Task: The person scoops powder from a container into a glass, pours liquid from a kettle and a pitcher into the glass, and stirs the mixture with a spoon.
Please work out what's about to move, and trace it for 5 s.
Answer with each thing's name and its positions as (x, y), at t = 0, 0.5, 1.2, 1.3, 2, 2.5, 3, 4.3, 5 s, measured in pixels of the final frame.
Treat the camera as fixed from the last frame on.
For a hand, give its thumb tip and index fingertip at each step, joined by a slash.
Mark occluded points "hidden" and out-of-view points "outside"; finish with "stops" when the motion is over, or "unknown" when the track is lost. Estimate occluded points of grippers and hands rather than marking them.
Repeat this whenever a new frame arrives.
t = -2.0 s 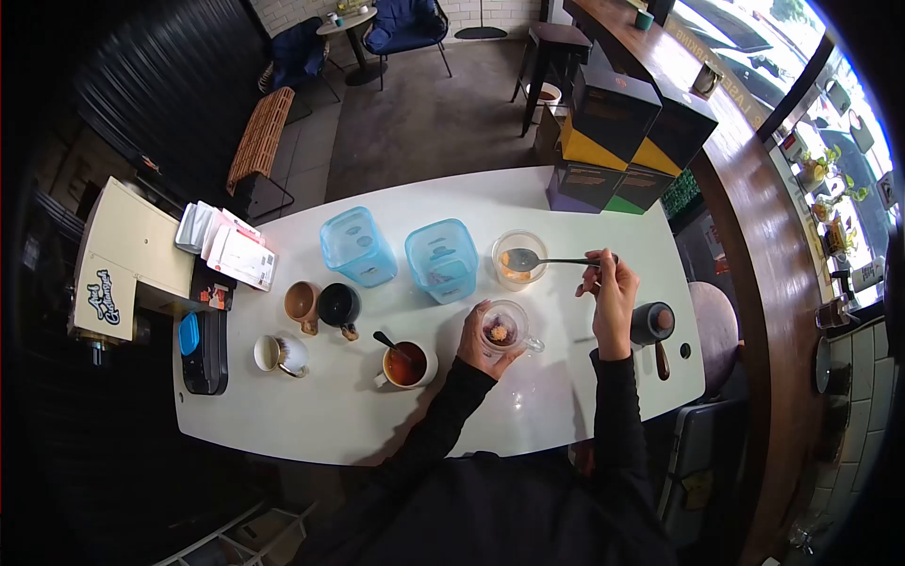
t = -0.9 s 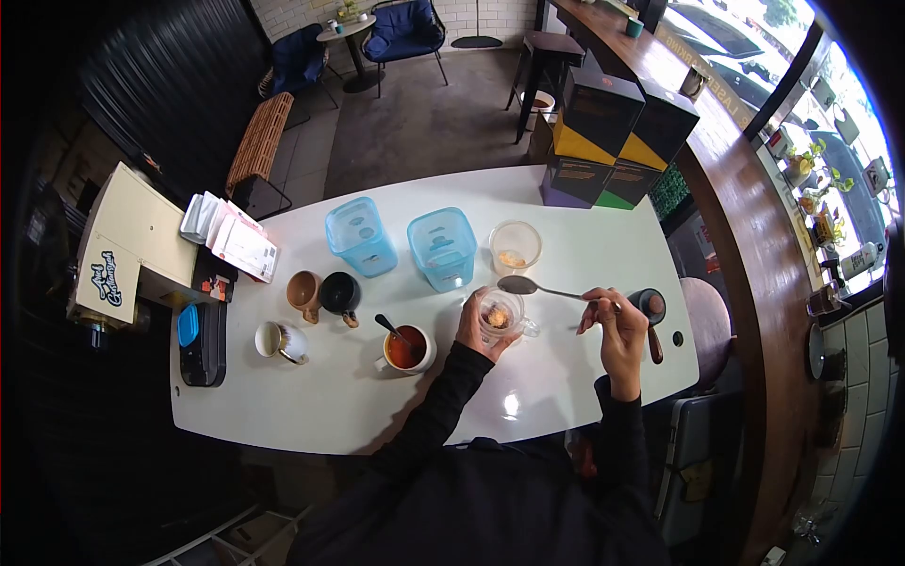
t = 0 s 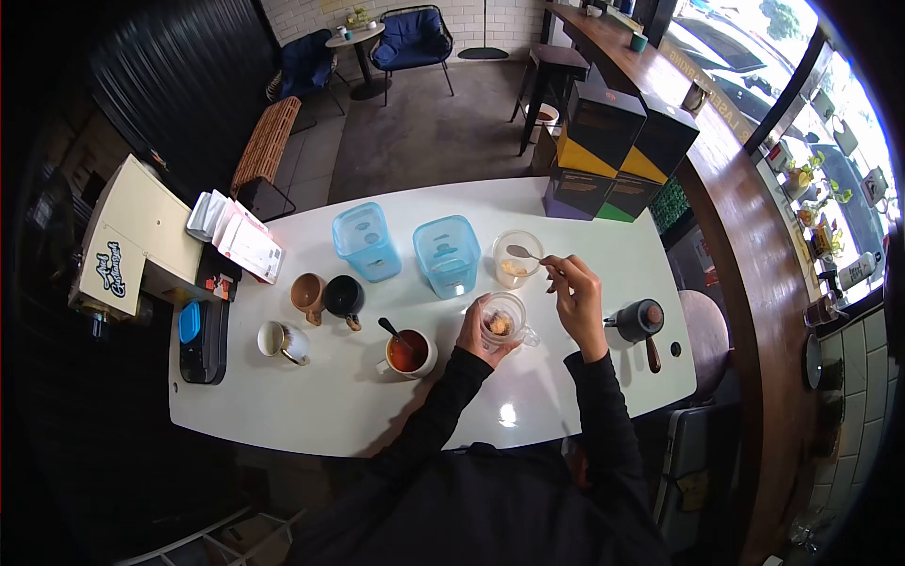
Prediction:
long metal spoon: (539, 259) (537, 263) (540, 278) (540, 280) (547, 295) (549, 290) (543, 283) (539, 290) (548, 287)
clear glass mug: (502, 320) (501, 320) (522, 328) stops
round translucent powder container: (518, 258) (518, 258) (518, 258) (518, 258) (531, 267) (528, 272) stops
left hand: (518, 341)/(485, 292) (517, 343)/(484, 292) (524, 327)/(489, 269) (523, 317)/(493, 261) (536, 294)/(523, 225) (534, 298)/(523, 237) (533, 301)/(522, 243) (534, 302)/(517, 250) (535, 301)/(518, 249)
right hand: (550, 266)/(544, 255) (549, 267)/(541, 259) (556, 292)/(549, 282) (555, 295)/(549, 285) (561, 309)/(555, 301) (561, 309)/(556, 298) (548, 305)/(544, 290) (554, 301)/(548, 292) (567, 296)/(562, 292)

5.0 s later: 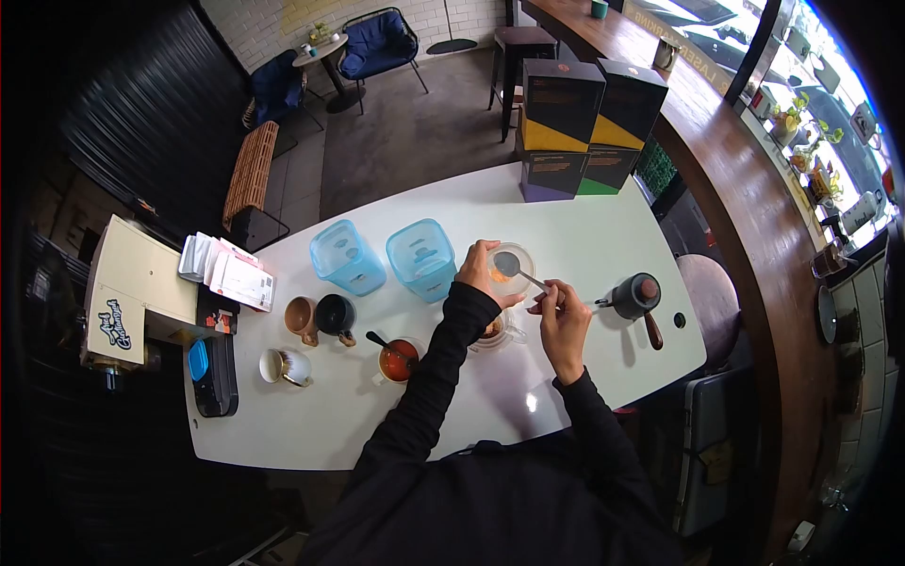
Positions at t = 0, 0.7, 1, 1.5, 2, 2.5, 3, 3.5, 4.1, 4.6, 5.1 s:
long metal spoon: (529, 277) (527, 272) (524, 276) (520, 280) (528, 282) (527, 281) (531, 279) (541, 274) (550, 262) (547, 256) (540, 263)
round translucent powder container: (509, 269) (510, 271) (511, 272) (514, 272) (515, 272) (515, 272) (512, 271) (505, 260) (502, 250) stops
left hand: (520, 293)/(494, 243) (521, 296)/(496, 245) (521, 295)/(497, 246) (513, 295)/(502, 246) (524, 295)/(501, 247) (523, 296)/(500, 247) (524, 295)/(498, 243) (523, 282)/(490, 231) (521, 268)/(479, 219) (514, 285)/(458, 232) (517, 332)/(456, 278)
right hand: (549, 284)/(545, 281) (542, 288)/(536, 277) (537, 297)/(530, 282) (529, 309)/(520, 290) (540, 285)/(540, 282) (548, 280)/(543, 281) (558, 276)/(550, 278) (577, 275)/(566, 275) (592, 265)/(577, 265) (587, 266)/(572, 262) (578, 271)/(564, 267)

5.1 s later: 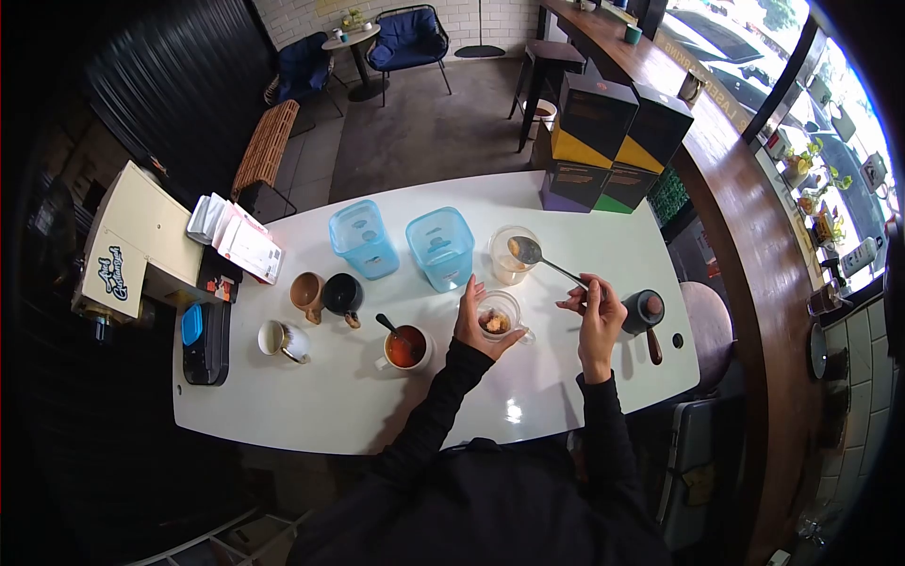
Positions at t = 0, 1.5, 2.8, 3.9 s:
long metal spoon: (554, 267) (553, 319) (532, 262) (532, 262)
clear glass mug: (496, 317) (500, 326) (496, 332) (539, 347)
left hand: (525, 332)/(472, 272) (525, 340)/(488, 300) (522, 352)/(487, 312) (551, 371)/(531, 317)
right hand: (593, 278)/(580, 273) (601, 338)/(588, 334) (553, 255)/(546, 260) (642, 339)/(667, 297)

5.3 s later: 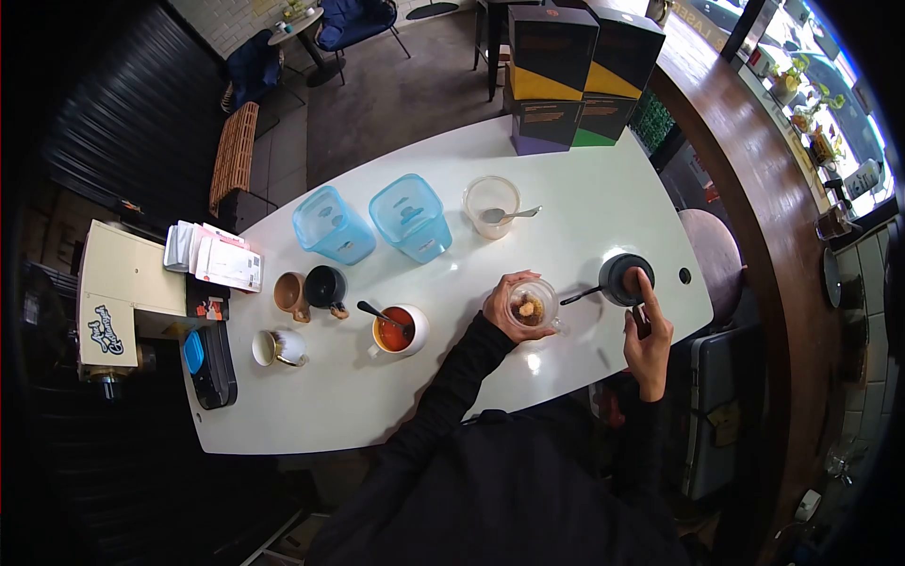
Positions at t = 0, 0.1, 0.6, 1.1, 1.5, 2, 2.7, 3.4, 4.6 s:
black gooseneck kettle: (625, 280) (621, 276) (605, 272) (608, 274) (609, 270) (607, 263) stops
right hand: (633, 316)/(643, 266) (631, 310)/(634, 259) (625, 305)/(608, 261) (625, 309)/(608, 264) (626, 304)/(605, 261) (624, 297)/(602, 253) stops

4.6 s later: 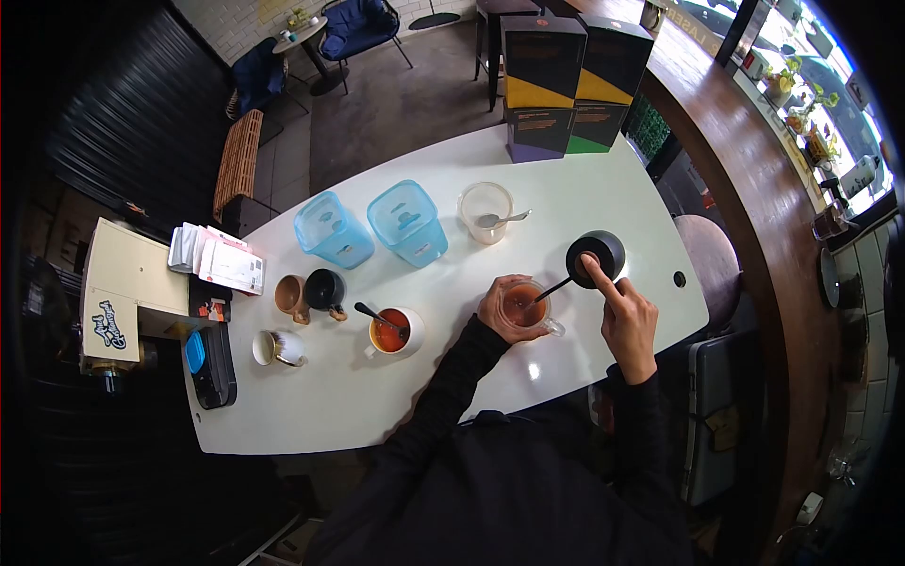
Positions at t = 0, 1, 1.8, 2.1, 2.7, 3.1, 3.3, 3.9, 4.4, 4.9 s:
clear glass mug: (523, 307) (524, 303) (523, 306) (524, 306) (529, 302) (539, 294) stops
black gooseneck kettle: (595, 260) (614, 252) (603, 246) (618, 256) (609, 244) (641, 226) (650, 221) (622, 219) (618, 218) (616, 224)
left hand: (549, 332)/(522, 274) (549, 334)/(508, 261) (522, 335)/(502, 279) (524, 334)/(503, 280) (530, 329)/(508, 271) (537, 323)/(520, 264) stops
right hand: (615, 295)/(587, 253) (632, 292)/(604, 248) (625, 285)/(590, 245) (639, 293)/(606, 254) (635, 285)/(595, 249) (665, 272)/(629, 229) (676, 264)/(638, 222) (650, 265)/(611, 224) (645, 262)/(604, 224) (641, 266)/(602, 230)

